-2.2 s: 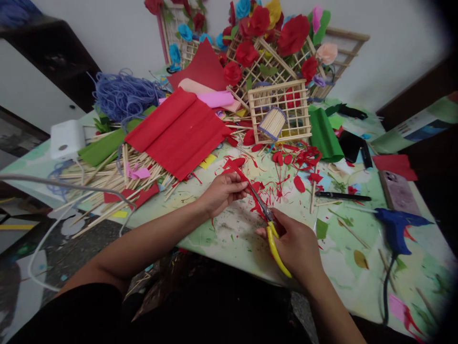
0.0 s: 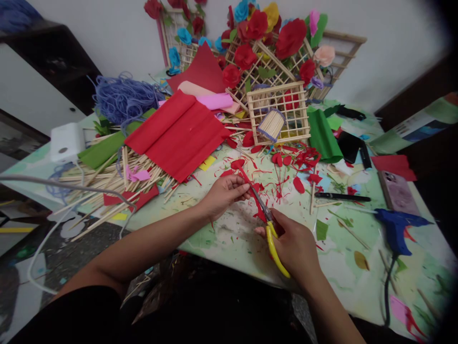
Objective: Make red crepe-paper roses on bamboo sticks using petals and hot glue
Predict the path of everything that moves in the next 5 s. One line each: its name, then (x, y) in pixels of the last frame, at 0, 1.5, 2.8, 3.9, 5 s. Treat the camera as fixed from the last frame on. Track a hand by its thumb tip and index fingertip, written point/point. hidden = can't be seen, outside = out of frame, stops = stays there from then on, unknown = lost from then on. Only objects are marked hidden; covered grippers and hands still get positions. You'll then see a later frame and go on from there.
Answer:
yellow and orange handled scissors: (270, 226) (270, 226) (270, 227) (320, 208) (327, 216)
red crepe-paper petal piece: (241, 175) (241, 169) (239, 176) (234, 167) (242, 173)
left hand: (253, 186)/(247, 189) (249, 182)/(245, 182) (248, 181)/(245, 178) (236, 170)/(233, 167) (251, 181)/(245, 180)
right hand: (263, 227)/(267, 213) (265, 226)/(269, 210) (264, 228)/(267, 212) (318, 212)/(326, 198) (246, 184)/(249, 192)

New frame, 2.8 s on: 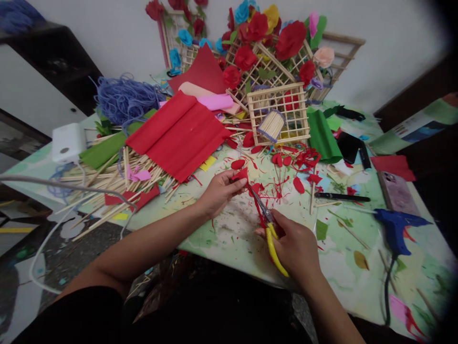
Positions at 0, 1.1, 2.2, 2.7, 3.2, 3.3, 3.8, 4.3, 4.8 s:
yellow and orange handled scissors: (270, 226) (320, 208) (341, 221) stops
red crepe-paper petal piece: (240, 176) (235, 167) (242, 173) (212, 148) hidden hidden hidden hidden hidden
thin red crepe-paper strip: hidden (249, 199) (249, 205) (345, 164) (347, 170) (341, 170) (319, 185) (374, 164) (370, 167)
left hand: (249, 181)/(245, 178) (237, 170)/(233, 167) (251, 181)/(245, 180) (218, 156)/(212, 160) (329, 194)/(326, 175) (358, 200)/(346, 203) (306, 217)/(298, 222) (285, 233)/(289, 234) (284, 237)/(283, 240)
right hand: (264, 227)/(267, 212) (318, 212)/(326, 198) (247, 184)/(249, 192) (369, 139)/(356, 145) (362, 142)/(356, 146) (352, 143)/(347, 148) (382, 122)/(368, 130) (431, 113)/(411, 128) (405, 119)/(407, 122)

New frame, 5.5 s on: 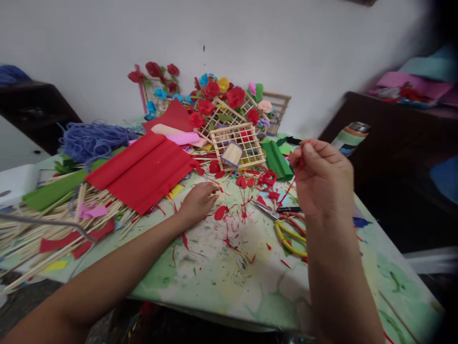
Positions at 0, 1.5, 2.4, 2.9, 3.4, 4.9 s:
thin red crepe-paper strip: (293, 177) (220, 185) (292, 167) (237, 196) (233, 207) (232, 209)
left hand: (219, 196)/(221, 193) (225, 198)/(221, 197) (225, 197)/(222, 199) (228, 200)/(228, 204) (231, 212)/(228, 218) (233, 217)/(232, 221)
right hand: (302, 145)/(305, 145) (224, 185)/(223, 184) (296, 161)/(293, 161) (242, 186)/(244, 188) (239, 207)/(240, 209) (247, 204)/(248, 208)

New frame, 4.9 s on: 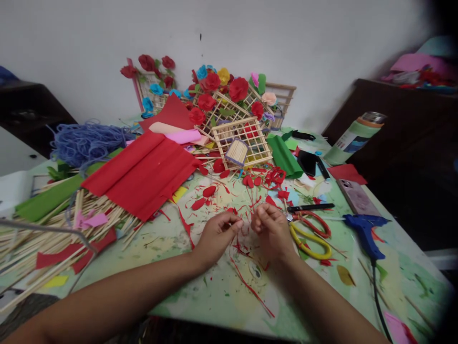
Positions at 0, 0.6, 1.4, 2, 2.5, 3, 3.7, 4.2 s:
thin red crepe-paper strip: (242, 213) (242, 218) (236, 219) (236, 218) (230, 207) (229, 209) (227, 200) (231, 201)
left hand: (244, 223)/(242, 227) (243, 219)/(240, 220) (238, 209)/(236, 211) (239, 212)/(237, 210) (228, 200)/(225, 199) (229, 200)/(226, 199) (228, 200)/(229, 200) (231, 204)/(230, 198)
right hand: (259, 208)/(259, 212) (241, 219)/(245, 222) (238, 226)/(235, 228) (238, 226)/(238, 230) (237, 235)/(229, 222) (239, 235)/(231, 227) (266, 205)/(265, 212) (255, 209)/(255, 215)

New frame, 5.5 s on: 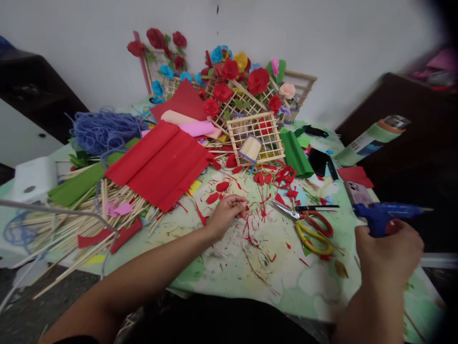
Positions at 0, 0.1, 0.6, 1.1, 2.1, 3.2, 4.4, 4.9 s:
blue hot glue gun: (383, 215) (359, 207) (283, 228) (277, 229) (275, 228) (301, 212) (307, 212) (307, 212)
left hand: (248, 203)/(247, 202) (248, 203)/(247, 203) (249, 212)/(248, 210) (248, 213)/(248, 213) (248, 212)/(247, 213) (244, 203)/(242, 204) (243, 200)/(240, 201) (249, 206)/(246, 207)
right hand: (362, 226)/(384, 216) (340, 218)/(361, 210) (276, 240)/(270, 234) (271, 240)/(271, 244) (267, 236)/(272, 248) (289, 220)/(296, 224) (250, 215)/(249, 218) (258, 206)/(258, 202)

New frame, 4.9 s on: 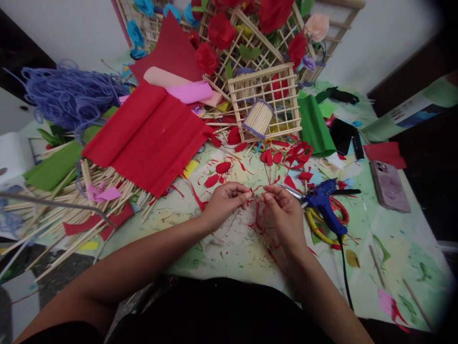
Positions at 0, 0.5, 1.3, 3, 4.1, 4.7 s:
blue hot glue gun: (323, 201) (323, 201) (323, 201) (360, 199) (282, 223) (284, 223)
left hand: (254, 194)/(250, 195) (262, 207)/(256, 205) (260, 203)/(256, 203) (253, 195)/(249, 196) (252, 198)/(250, 199) (255, 199)/(252, 201)
right hand: (265, 194)/(265, 188) (264, 196)/(261, 196) (266, 196)/(264, 197) (336, 213)/(341, 209) (272, 228)/(278, 229) (270, 230)/(279, 230)

